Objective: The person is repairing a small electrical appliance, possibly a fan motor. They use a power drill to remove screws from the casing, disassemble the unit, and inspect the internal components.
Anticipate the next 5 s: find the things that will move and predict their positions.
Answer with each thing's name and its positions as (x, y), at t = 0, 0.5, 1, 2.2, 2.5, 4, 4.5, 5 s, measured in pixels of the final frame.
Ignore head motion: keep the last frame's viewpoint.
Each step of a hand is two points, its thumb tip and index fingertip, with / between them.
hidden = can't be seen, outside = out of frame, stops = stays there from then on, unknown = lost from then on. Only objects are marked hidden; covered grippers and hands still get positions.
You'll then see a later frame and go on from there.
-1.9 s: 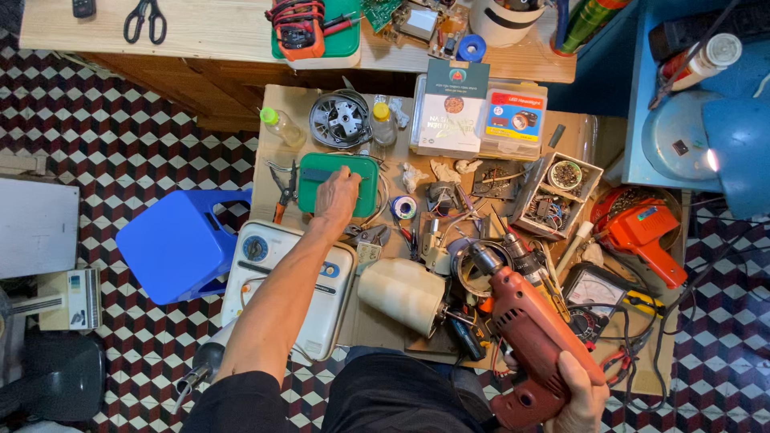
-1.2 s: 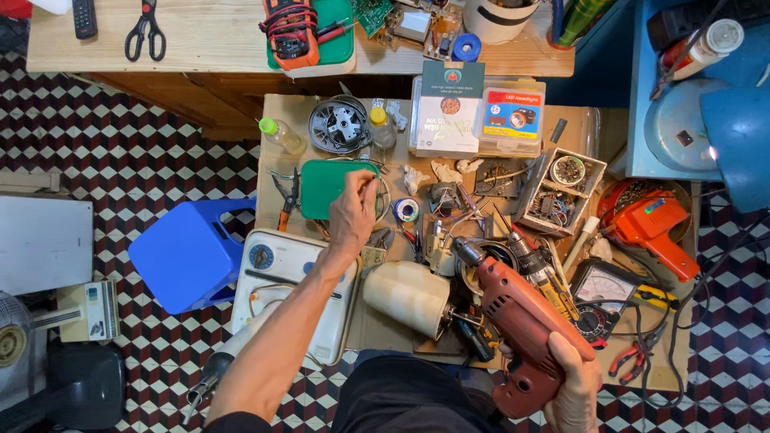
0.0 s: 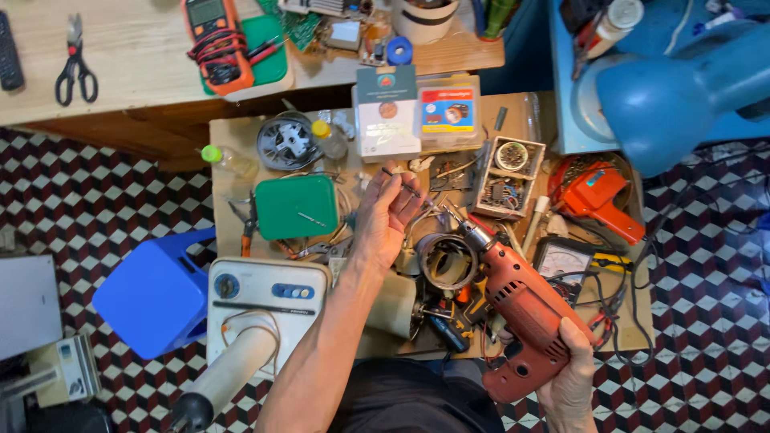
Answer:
red corded power drill: (527, 306) (612, 292) (607, 284) (552, 357) (574, 424) (584, 392) (622, 400) (645, 411)
dark drill bit: (403, 184) (487, 159) hidden (307, 211) stops
left hand: (395, 180)/(392, 164) (495, 152)/(493, 136) (501, 152)/(496, 141) (348, 283)/(358, 286) (335, 301)/(351, 305) (388, 340)/(361, 314) (396, 332)/(378, 305) (407, 333)/(375, 303)
right hand: (569, 323)/(542, 302) (660, 307)/(617, 281) (662, 304)/(623, 278) (591, 394)/(569, 354) outside/(590, 407) (627, 424)/(607, 378) outside/(636, 388) outside/(654, 394)

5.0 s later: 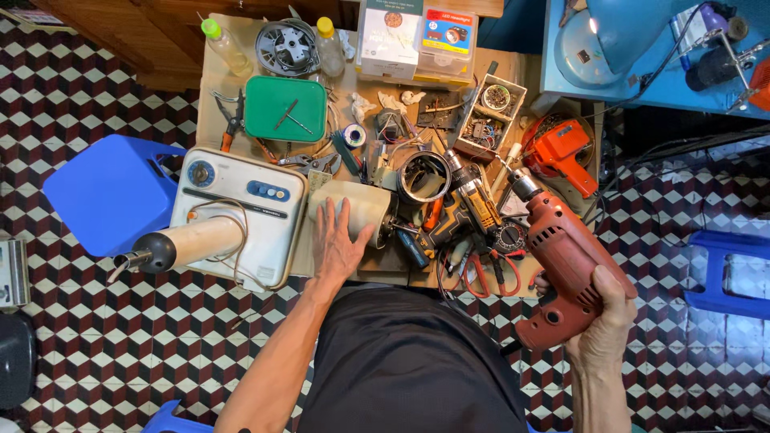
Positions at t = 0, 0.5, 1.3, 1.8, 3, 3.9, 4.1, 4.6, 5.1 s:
red corded power drill: (570, 255) (559, 258) (506, 266) (503, 270) (520, 258) (516, 261) (519, 257) (565, 239) (540, 195)
cream fan motor housing with bracket and cord: (353, 213) (357, 216) (350, 214) (330, 202) (359, 188) (359, 214) (361, 224) (375, 232) (385, 225)
left hand: (371, 228)/(343, 199) (336, 194)/(352, 204) (341, 198)/(344, 211) (329, 197)/(311, 182) (375, 198)/(326, 155) (357, 208)/(349, 195) (353, 215)/(354, 214) (347, 216)/(371, 216) (356, 222)/(378, 214)
right hand: (601, 273)/(580, 248) (585, 273)/(569, 250) (527, 276)/(515, 261) (526, 285)/(516, 267) (546, 272)/(536, 253) (538, 275)/(531, 261) (546, 272)/(535, 256) (606, 248)/(579, 237) (573, 187)/(542, 190)

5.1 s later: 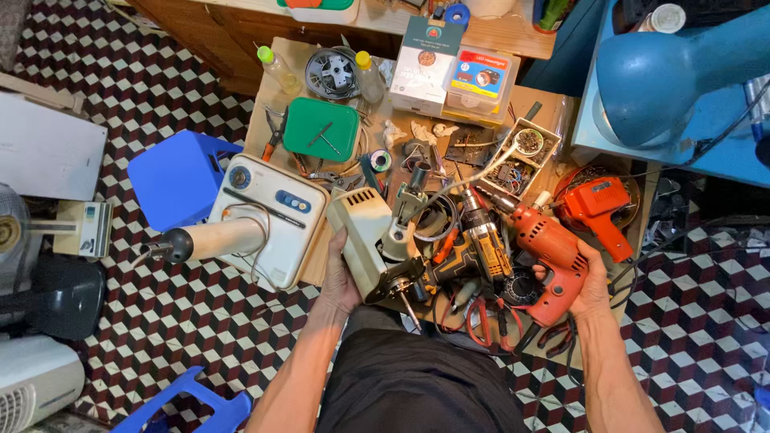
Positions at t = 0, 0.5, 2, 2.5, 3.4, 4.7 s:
red corded power drill: (551, 244) (527, 222) (525, 230) stops
cream fan motor housing with bracket and cord: (371, 242) (374, 230) (357, 244) (361, 256) (353, 255) (361, 245)
left hand: (342, 233)/(373, 229) (344, 219)/(376, 218) (369, 295)/(317, 213) (363, 305)/(326, 261) (363, 309)/(306, 263) (384, 275)/(326, 207)
right hand: (584, 244)/(553, 239) (536, 239)/(557, 231) (453, 235)/(449, 222) (484, 211)/(445, 206) (457, 227)/(451, 209) (473, 217)/(442, 211)

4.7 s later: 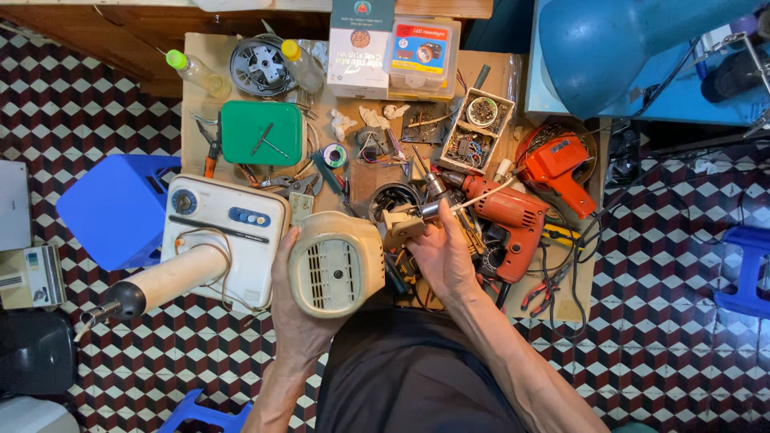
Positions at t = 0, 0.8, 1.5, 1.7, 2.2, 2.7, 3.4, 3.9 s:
cream fan motor housing with bracket and cord: (336, 262) (308, 258) (310, 244) (327, 239) (341, 242) (342, 242) stops
left hand: (367, 291)/(288, 232) (336, 296)/(284, 244) (257, 232)/(305, 215) (277, 218)/(331, 212) (298, 219)/(337, 219) (300, 217)/(348, 221) (305, 218)/(355, 222) (305, 221)/(353, 224)
right hand: (447, 205)/(415, 202) (424, 218)/(408, 207) (351, 282)/(352, 260) (353, 291)/(351, 265) (357, 289)/(353, 268) (350, 294)/(348, 271) (346, 300)/(343, 276) (356, 288)/(355, 266)

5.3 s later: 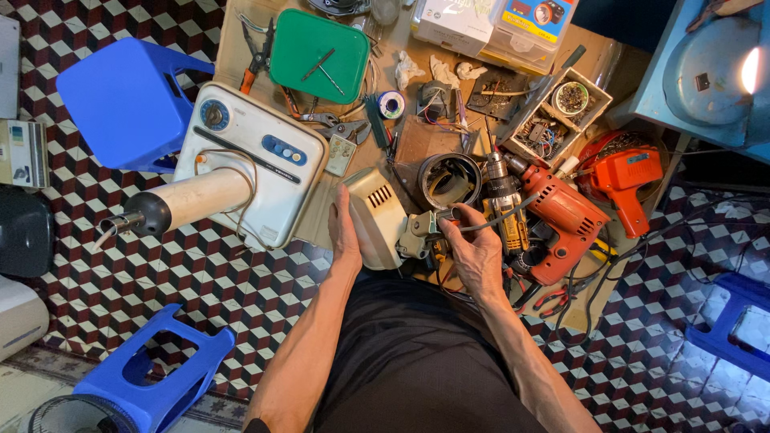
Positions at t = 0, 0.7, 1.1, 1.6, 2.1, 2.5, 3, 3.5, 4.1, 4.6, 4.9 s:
cream fan motor housing with bracket and cord: (378, 218) (378, 209) (376, 213) (378, 216) (377, 211) (376, 210) (373, 206) (371, 206) (376, 206) (381, 202) (387, 203)
left hand: (339, 191)/(348, 194) (361, 186)/(354, 182) (439, 237)/(429, 204) (435, 236)/(431, 212) (430, 231)/(429, 206) (434, 231)/(437, 214) (440, 203)/(436, 202) stops
right hand: (444, 225)/(450, 209) (453, 210)/(458, 201) (454, 214)/(462, 204) (465, 192)/(461, 194) (470, 192)/(470, 192) (504, 190)/(504, 189) (484, 210)/(486, 207) (490, 218)/(488, 208) (530, 185)/(528, 172) (486, 231)/(485, 221) (453, 222)/(452, 215)

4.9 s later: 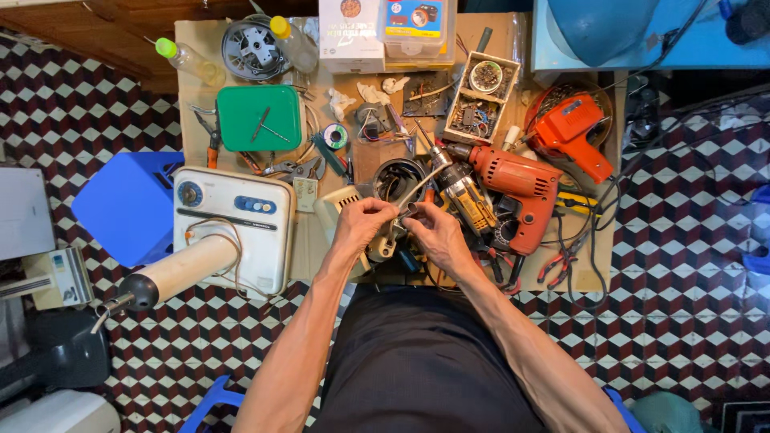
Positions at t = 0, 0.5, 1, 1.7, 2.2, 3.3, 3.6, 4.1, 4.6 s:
cream fan motor housing with bracket and cord: (342, 223) (356, 204) (358, 201) (355, 201) (350, 202) (336, 205) (333, 204) (329, 210) (324, 228)
left hand: (395, 210)/(393, 210) (361, 229)/(363, 226) (361, 236)/(364, 234) (355, 231)/(354, 230) (348, 231)/(347, 229) (352, 230)/(354, 232) (352, 229)/(355, 230) (349, 231)/(354, 234) (359, 227)/(363, 222)
right hand: (407, 222)/(408, 216) (378, 235)/(380, 217) (378, 237)/(383, 216) (371, 232)/(377, 210) (365, 225)/(365, 204) (366, 233)/(366, 212) (368, 233)/(368, 213) (363, 235)/(363, 215) (371, 232)/(371, 211)

